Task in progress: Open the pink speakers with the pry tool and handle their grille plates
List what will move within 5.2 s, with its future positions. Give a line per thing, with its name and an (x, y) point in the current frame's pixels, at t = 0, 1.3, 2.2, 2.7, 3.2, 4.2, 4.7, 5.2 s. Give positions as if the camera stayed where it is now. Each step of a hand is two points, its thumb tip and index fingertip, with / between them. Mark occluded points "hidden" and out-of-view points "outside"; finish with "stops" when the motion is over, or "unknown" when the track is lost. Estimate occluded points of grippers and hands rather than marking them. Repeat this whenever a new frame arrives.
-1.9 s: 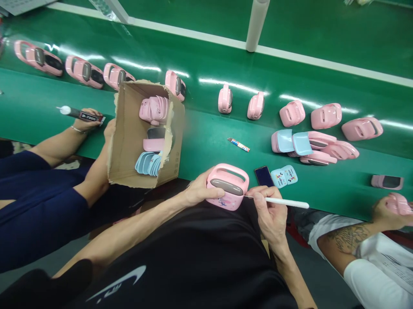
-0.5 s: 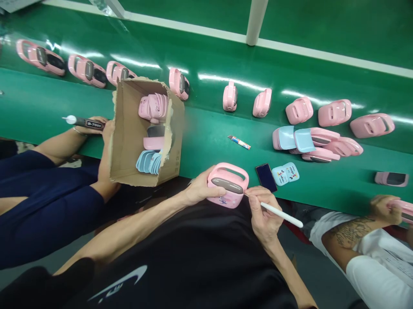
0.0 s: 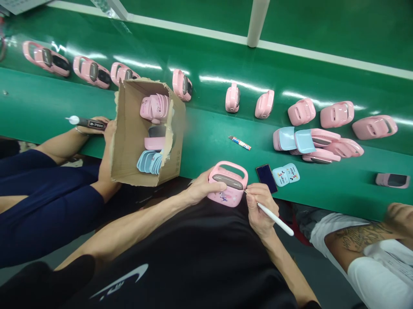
pink speaker with handle and grille plate: (228, 185) (227, 181) (231, 186) (231, 182) (251, 189) (252, 198) (239, 198) (229, 198)
white-handled pry tool: (271, 215) (256, 166) (264, 183) stops
left hand: (226, 188)/(230, 175) (229, 186)/(229, 169) (229, 193)/(233, 170) (229, 183)/(232, 174) (251, 194)/(250, 178) (252, 211)/(248, 182) (237, 212)/(237, 183) (226, 211)/(230, 184)
right hand: (249, 196)/(248, 201) (254, 161)/(259, 167) (244, 198)/(237, 178) (276, 193)/(271, 196) (279, 200)/(277, 203) (270, 215)/(256, 186) (251, 215)/(245, 187) (238, 218)/(236, 187)

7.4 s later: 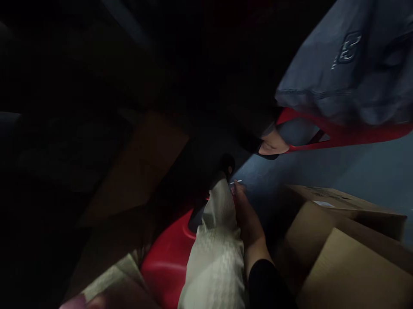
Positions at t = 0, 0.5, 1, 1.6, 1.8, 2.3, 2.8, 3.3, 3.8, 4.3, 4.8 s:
white-handled pry tool: (236, 182) (246, 186) (284, 198) hidden hidden hidden hidden hidden hidden hidden hidden

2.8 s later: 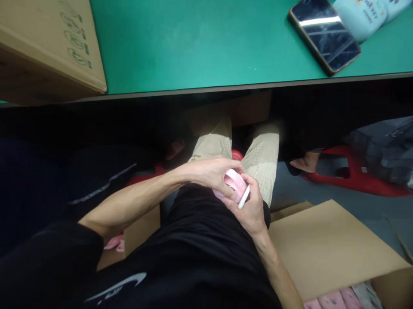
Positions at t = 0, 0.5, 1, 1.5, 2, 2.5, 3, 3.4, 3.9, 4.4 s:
white-handled pry tool: (247, 192) (238, 193) (240, 190) (264, 197) (264, 192) (265, 190) (264, 187) (265, 186) (263, 182) (263, 190)
left hand: (232, 198)/(241, 179) (226, 197)/(230, 178) (225, 196)/(234, 176) (230, 193)/(237, 177) stops
right hand: (224, 198)/(241, 177) (221, 200)/(232, 177) (227, 196)/(237, 173) (256, 190)/(248, 188) (253, 185)/(245, 190) (253, 184)/(246, 188) (252, 183)/(245, 188) (254, 182)/(246, 188) (256, 178)/(247, 188) (249, 186)/(241, 190)

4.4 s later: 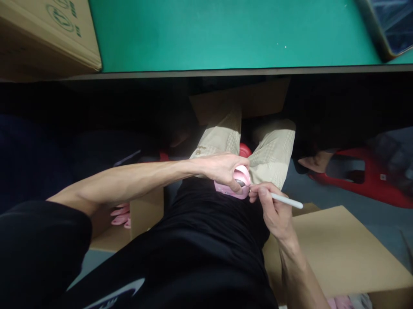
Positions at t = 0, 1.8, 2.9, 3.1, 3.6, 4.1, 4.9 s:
pink speaker with handle and grille plate: (236, 182) (227, 182) (238, 174) (243, 172) (247, 179) (245, 178) (247, 174)
white-handled pry tool: (279, 198) (246, 186) (259, 186) (262, 190) (267, 194) (266, 198) (269, 195)
left hand: (240, 194)/(245, 178) (223, 194)/(235, 175) (232, 164)/(234, 155) (233, 182)/(240, 158) (243, 198)/(247, 165) (237, 187)/(244, 160) (239, 177)/(248, 153)
right hand: (261, 189)/(251, 192) (230, 189)/(238, 174) (244, 181)/(248, 165) (253, 183)/(253, 164) (258, 186)/(256, 170) (262, 183)/(255, 168) (265, 178)/(256, 161)

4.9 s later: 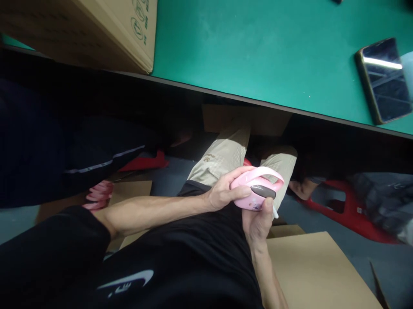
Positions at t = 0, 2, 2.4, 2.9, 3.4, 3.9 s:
pink speaker with handle and grille plate: (256, 189) hidden (230, 182) (234, 184) (232, 182) (230, 180)
white-handled pry tool: (275, 212) outside stops
right hand: (272, 195)/(262, 178) (244, 135)/(263, 110) (235, 186)/(248, 169) (239, 191)/(249, 173) (237, 190)/(245, 174) (236, 188)/(242, 178)

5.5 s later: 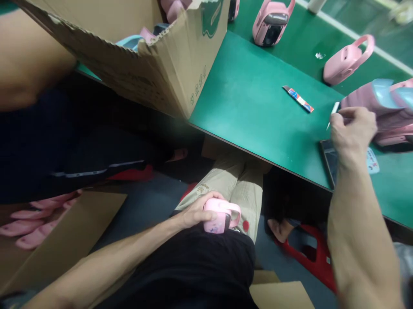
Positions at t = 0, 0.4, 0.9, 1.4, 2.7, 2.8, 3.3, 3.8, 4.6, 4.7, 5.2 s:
pink speaker with handle and grille plate: (220, 215) (228, 205) (231, 213) (232, 214) (231, 212) (232, 212) (231, 209) (227, 217) (226, 214) (227, 213) (229, 206)
left hand: (216, 218)/(224, 201) (225, 214)/(227, 189) (231, 229)/(237, 205) (231, 229)/(236, 206) (231, 227)/(235, 207) (231, 228)/(236, 208) (233, 223)/(234, 203) (223, 220)/(234, 205) (224, 207)/(232, 203) (225, 201)/(230, 203) (229, 187)/(236, 197)
right hand: (334, 113)/(336, 115) (234, 212)/(245, 197) (229, 223)/(248, 202) (228, 222)/(250, 203) (232, 221)/(248, 199) (231, 221)/(247, 199) (232, 216)/(250, 197) (234, 229)/(236, 205) (234, 222)/(236, 206) (238, 219)/(236, 203) (239, 216)/(240, 200)

